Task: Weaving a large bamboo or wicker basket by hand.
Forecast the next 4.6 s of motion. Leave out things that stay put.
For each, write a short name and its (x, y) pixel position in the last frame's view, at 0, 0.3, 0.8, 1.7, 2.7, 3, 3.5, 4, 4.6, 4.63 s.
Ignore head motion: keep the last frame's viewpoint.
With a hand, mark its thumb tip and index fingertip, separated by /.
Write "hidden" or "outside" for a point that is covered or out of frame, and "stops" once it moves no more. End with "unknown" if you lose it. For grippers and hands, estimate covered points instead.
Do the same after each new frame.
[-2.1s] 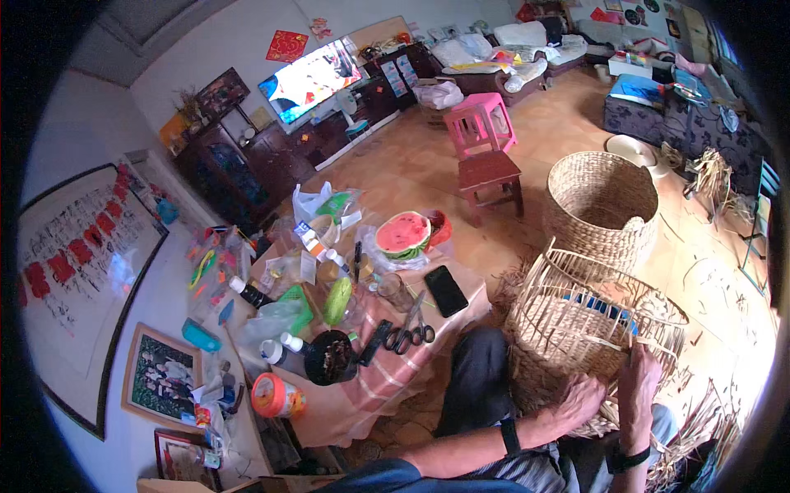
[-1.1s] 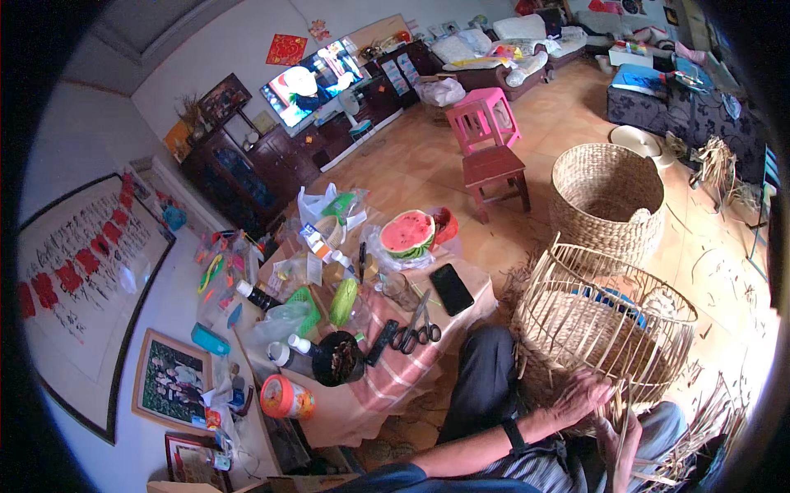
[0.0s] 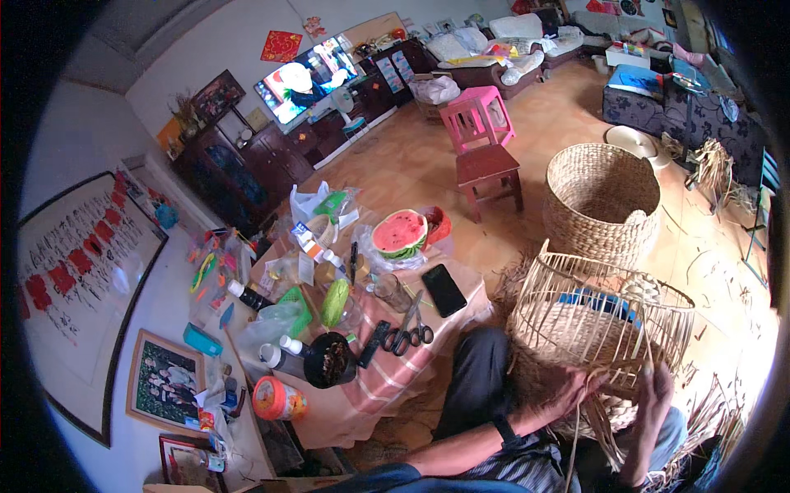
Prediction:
bunch of straw weaving strands: (623, 366) (596, 393) (599, 408) (605, 427) (621, 412) (636, 407) (633, 391) (638, 379) (636, 326) (637, 325)
left hand: (598, 383)/(599, 379) (595, 379)/(578, 377) (586, 380)/(581, 376) (589, 388)/(596, 383) (580, 401)/(594, 390) (587, 395)/(590, 387) (588, 398)/(593, 391) (601, 390)/(604, 374) (594, 391)/(596, 386) (594, 391)/(596, 387)
right hand: (650, 367)/(644, 373) (644, 378)/(636, 377) (642, 428)/(645, 418) (666, 465)/(659, 471) (638, 419)/(621, 418) unknown

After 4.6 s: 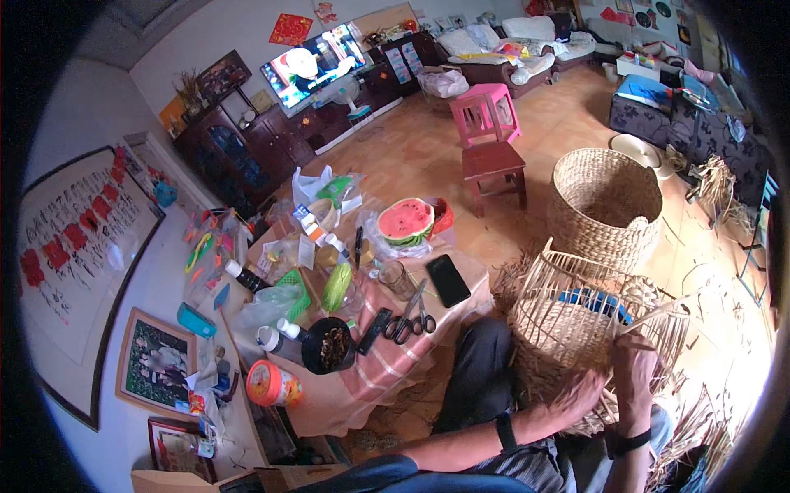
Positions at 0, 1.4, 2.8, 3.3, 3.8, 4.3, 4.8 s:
bunch of straw weaving strands: (636, 327) (621, 373) (613, 420) (608, 411) (640, 408) (640, 375) (643, 338)
right hand: (626, 344)/(624, 349) (622, 396)/(619, 402) (624, 464)/(633, 457) (584, 453)/(591, 456) (691, 426)/(673, 426) (624, 377)/(622, 380) (628, 344)/(633, 349)

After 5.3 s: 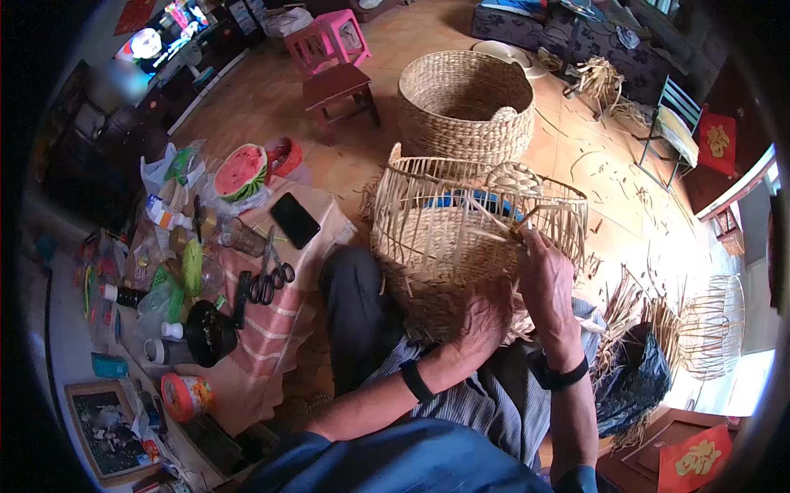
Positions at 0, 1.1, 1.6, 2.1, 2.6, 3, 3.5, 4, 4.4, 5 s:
bunch of straw weaving strands: (512, 229) (554, 281) (537, 275) (508, 272) (506, 298) (505, 303) (509, 263) (500, 260) stops
left hand: (507, 304)/(502, 287) (513, 299)/(501, 298) (514, 296)/(502, 298) (457, 263)/(443, 273) (436, 266)/(445, 258) (441, 273)/(450, 264) (465, 271)/(467, 266) (459, 276)/(469, 263) (464, 275)/(469, 263) (459, 282)/(469, 270)
right hand: (526, 250)/(526, 236) (560, 294)/(555, 292) (562, 279)/(563, 290) (533, 277)/(536, 278) (567, 319)/(560, 316) (629, 362)/(644, 332) (496, 284)/(502, 272) (481, 276)/(490, 274) (478, 278)/(484, 271) (494, 289)/(499, 275)

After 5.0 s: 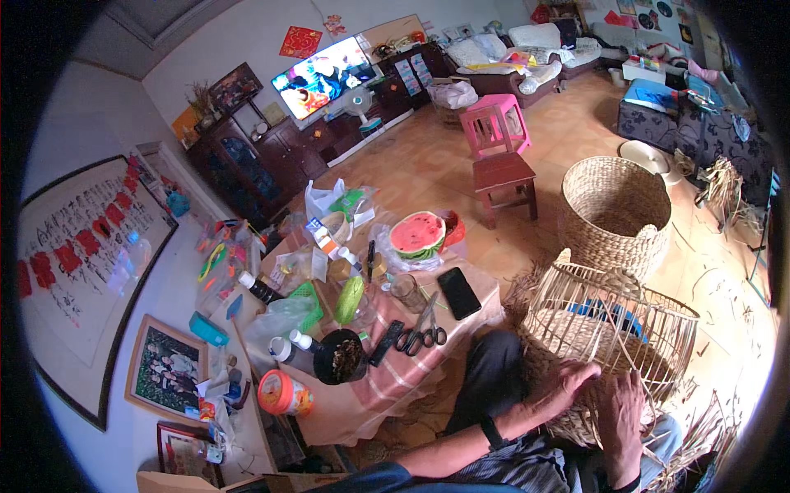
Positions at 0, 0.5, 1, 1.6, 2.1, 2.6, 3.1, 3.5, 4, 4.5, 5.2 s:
bunch of straw weaving strands: (617, 372) (611, 402) (621, 416) (612, 406) (629, 406) (647, 377) (630, 351) (619, 371) (601, 396) (594, 392) (609, 400)
left hand: (581, 382)/(593, 373) (587, 383)/(595, 376) (589, 380)/(595, 379) (579, 380)/(593, 375) (582, 396)/(595, 381) (581, 386)/(591, 377) (579, 405)/(596, 378) (580, 401)/(595, 380) (585, 388)/(597, 357) (594, 382)/(602, 367) (594, 379)/(600, 370)
right hand: (606, 393)/(614, 382) (627, 422)/(633, 422) (697, 445)/(699, 442) (584, 428)/(594, 426) (635, 435)/(622, 434) (595, 379)/(604, 372) (608, 359)/(613, 355) (609, 382)/(611, 366) (601, 374)/(606, 377) (602, 388)/(605, 381) (599, 388)/(612, 377)

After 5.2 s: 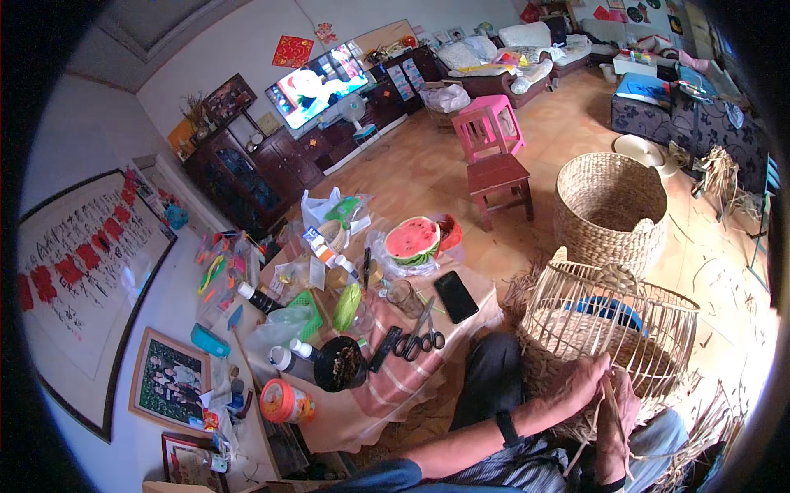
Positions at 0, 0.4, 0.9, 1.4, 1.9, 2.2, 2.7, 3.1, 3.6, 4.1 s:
bunch of straw weaving strands: (611, 397) (594, 398) (610, 390) (592, 372) (604, 414) (618, 409) (603, 408) (607, 407) (613, 418) (610, 418)
left hand: (595, 377)/(601, 367) (601, 377)/(600, 372) (598, 369)/(596, 372) (573, 346)/(575, 350) (547, 347)/(550, 343) (573, 385)/(591, 376) (584, 385)/(604, 375) (590, 382)/(606, 372) (590, 378)/(606, 371) (592, 377)/(611, 368)
right hand: (600, 385)/(612, 374) (606, 382)/(617, 373) (629, 400)/(640, 394) (602, 396)/(616, 389) (621, 440)/(620, 447) (698, 436)/(688, 437) (605, 393)/(621, 384) (639, 416)/(624, 425) (649, 445)/(642, 451) (624, 406)/(630, 402)

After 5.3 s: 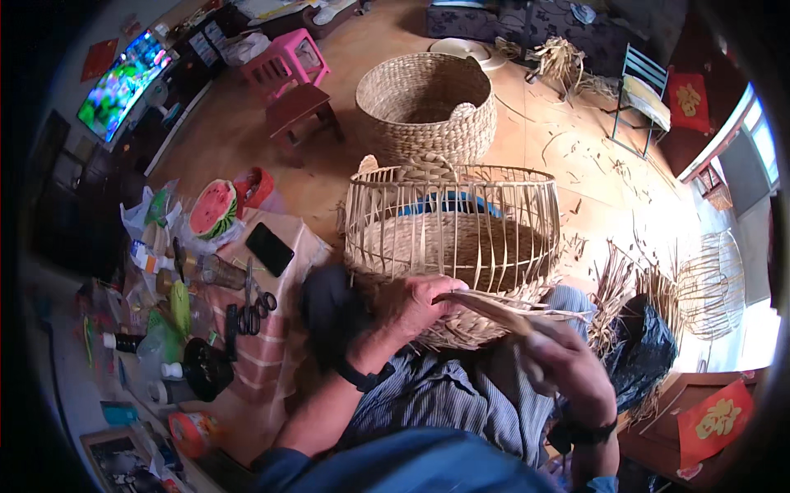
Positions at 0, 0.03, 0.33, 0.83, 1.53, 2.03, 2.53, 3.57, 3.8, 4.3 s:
bunch of straw weaving strands: (500, 311) (505, 307) (518, 287) (493, 212) (462, 207) (511, 260) (492, 290) (522, 316) (504, 314) (498, 308)
left hand: (456, 307)/(462, 285) (458, 305)/(461, 285) (462, 297)/(460, 283) (468, 289)/(461, 286) (470, 279)/(466, 279) (477, 273)/(465, 276) (473, 303)/(479, 281) (471, 289)/(477, 283) (470, 289)/(479, 281) (462, 293)/(472, 287)
right hand: (539, 333)/(520, 344) (556, 329)/(533, 340) (508, 320)/(512, 297) (482, 230)/(480, 236) (486, 239)/(485, 227) (533, 270)/(533, 265) (489, 308)/(492, 299) (602, 324)/(589, 319) (522, 340)/(532, 330) (481, 343)/(486, 341)

